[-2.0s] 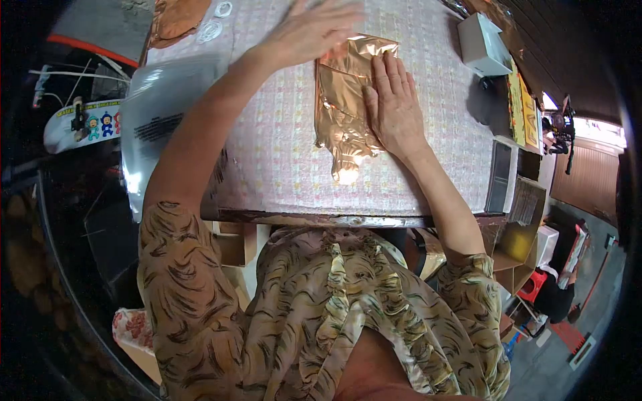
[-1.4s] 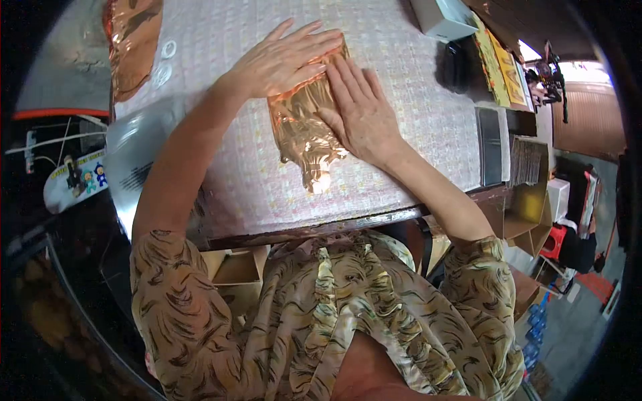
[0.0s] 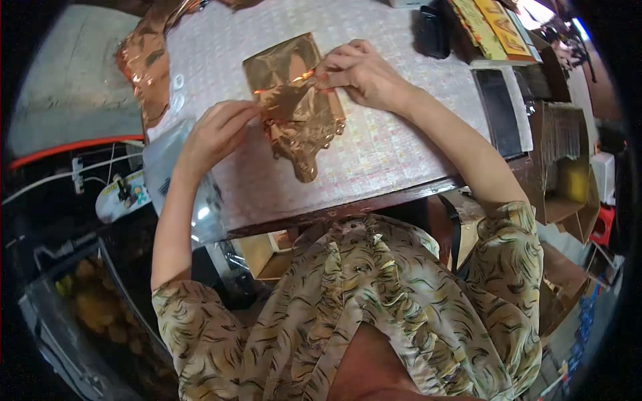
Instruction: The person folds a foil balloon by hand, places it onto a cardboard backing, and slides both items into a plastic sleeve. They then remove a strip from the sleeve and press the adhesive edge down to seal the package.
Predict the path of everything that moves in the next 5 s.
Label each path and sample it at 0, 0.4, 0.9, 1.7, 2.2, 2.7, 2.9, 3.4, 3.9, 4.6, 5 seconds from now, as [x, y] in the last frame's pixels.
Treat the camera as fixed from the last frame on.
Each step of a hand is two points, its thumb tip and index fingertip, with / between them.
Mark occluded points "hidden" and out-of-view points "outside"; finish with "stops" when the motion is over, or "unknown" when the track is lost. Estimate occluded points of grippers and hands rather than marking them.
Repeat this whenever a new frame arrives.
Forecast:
rose-gold foil balloon: [295, 102] [293, 101] [281, 74] [290, 103] [290, 105] [290, 98] [287, 96] [281, 83] [281, 79] stops
left hand: [243, 126]/[256, 109] [269, 119]/[283, 102] [261, 113]/[261, 99] [266, 120]/[274, 108] [262, 120]/[260, 110] [267, 121]/[265, 115] [266, 123]/[264, 115] [270, 123]/[263, 116] [267, 114]/[261, 107] [269, 110]/[262, 110] [269, 106]/[259, 111]
right hand: [344, 85]/[321, 86] [346, 82]/[319, 84] [333, 85]/[322, 74] [329, 91]/[324, 83] [329, 90]/[324, 80] [327, 91]/[324, 82] [331, 92]/[326, 83] [331, 89]/[331, 83] [325, 85]/[326, 80] [324, 85]/[332, 83] [326, 84]/[334, 83]

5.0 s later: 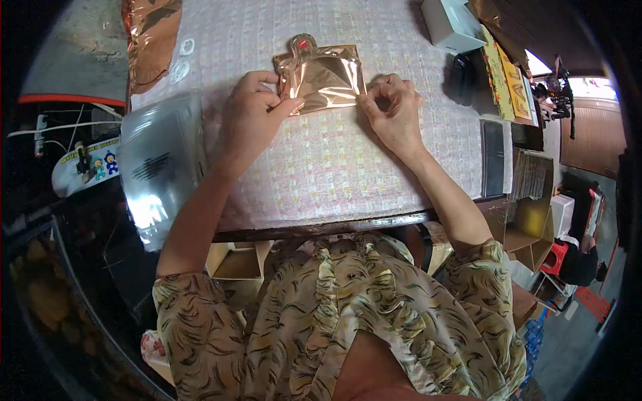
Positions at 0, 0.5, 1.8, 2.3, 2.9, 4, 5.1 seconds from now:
left hand: [298, 104]/[283, 106] [298, 104]/[280, 108] [302, 99]/[291, 61] [301, 99]/[288, 61] [313, 74]/[300, 47] [318, 74]/[308, 65] [308, 66]/[298, 41]
right hand: [361, 99]/[369, 101] [340, 104]/[352, 66] [314, 117]/[339, 67] [318, 114]/[350, 68] [320, 114]/[353, 70] [320, 113]/[356, 71] unknown

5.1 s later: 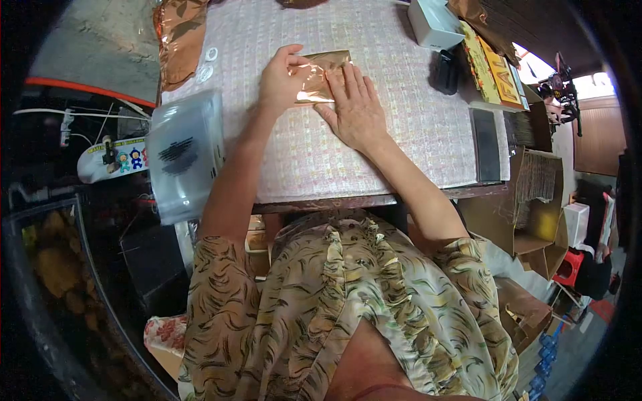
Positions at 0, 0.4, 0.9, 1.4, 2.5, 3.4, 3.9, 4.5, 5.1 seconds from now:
rose-gold foil balloon: [319, 77] [318, 78] [319, 78] [319, 77] [319, 72] [418, 89] [533, 132] [548, 154] [311, 102]
cardboard backing with yellow printed front: [480, 64] [480, 64] [480, 64] [480, 64] [480, 64] [480, 64] [485, 65] [545, 76] [317, 144]
left hand: [308, 68]/[300, 48] [302, 74]/[297, 44] [318, 94]/[318, 61] [317, 95]/[316, 60] [309, 92]/[312, 84] [341, 51]/[367, 69] [487, 104]/[489, 88] [523, 59]/[524, 54] [272, 78]/[270, 71]

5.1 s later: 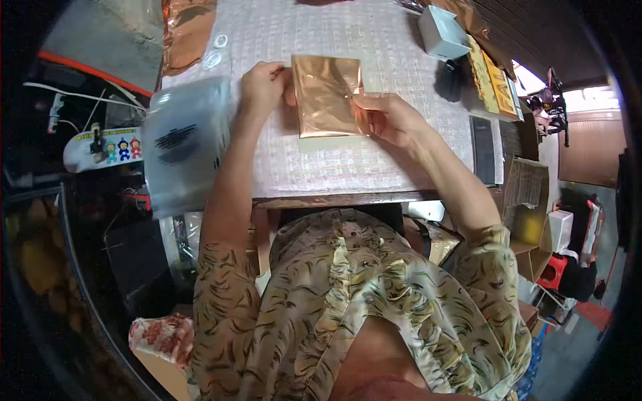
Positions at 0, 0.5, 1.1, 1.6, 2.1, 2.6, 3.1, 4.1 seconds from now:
rose-gold foil balloon: [329, 96] [340, 99] [349, 84] [402, 65] [394, 80] [331, 97] [338, 100] [328, 97]
cardboard backing with yellow printed front: [326, 140] [332, 106] stops
left hand: [284, 70]/[282, 64] [330, 85]/[329, 60] [234, 44]/[236, 47] [244, 32]/[237, 34] [329, 132]/[301, 74] [291, 107]/[280, 69] [351, 106]/[353, 71] [296, 92]/[293, 70]
right hand: [359, 97]/[351, 102] [354, 95]/[358, 99] [373, 86]/[369, 87] [418, 78]/[412, 80] [411, 91]/[408, 92] [356, 93]/[355, 96] [366, 97]/[375, 88] [339, 102]/[344, 68]

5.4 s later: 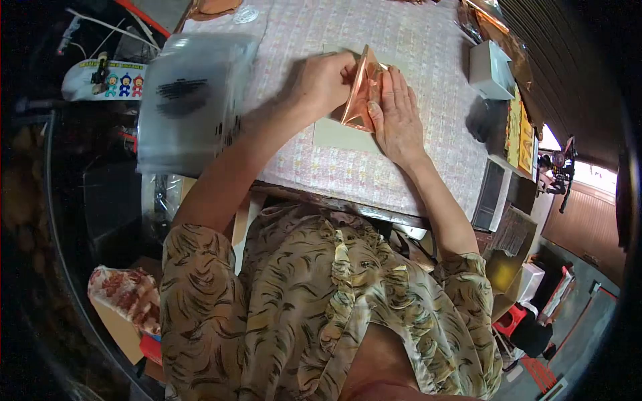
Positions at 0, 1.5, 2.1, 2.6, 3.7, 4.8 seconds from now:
left hand: [352, 81]/[349, 75] [351, 75]/[354, 62] [359, 103]/[368, 63] [356, 122]/[362, 68] [383, 130]/[402, 83] [385, 128]/[398, 86]

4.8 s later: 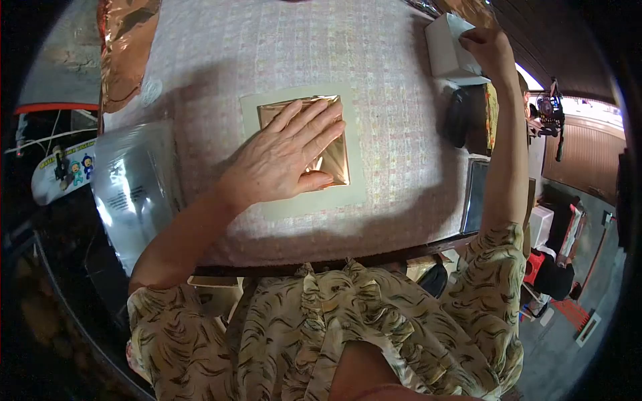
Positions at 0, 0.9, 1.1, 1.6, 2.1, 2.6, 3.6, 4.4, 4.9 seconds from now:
thin translucent plastic straw: hidden [340, 72] [339, 75] [333, 74] [329, 81] [316, 73] [334, 72] [331, 81] [296, 85]
right hand: [464, 38]/[464, 34] [355, 59]/[349, 52] [353, 63]/[346, 56] [343, 60]/[337, 57] [338, 71]/[328, 65] [326, 60]/[321, 59] [348, 56]/[342, 54] [342, 68]/[335, 67] [326, 86]/[324, 81]

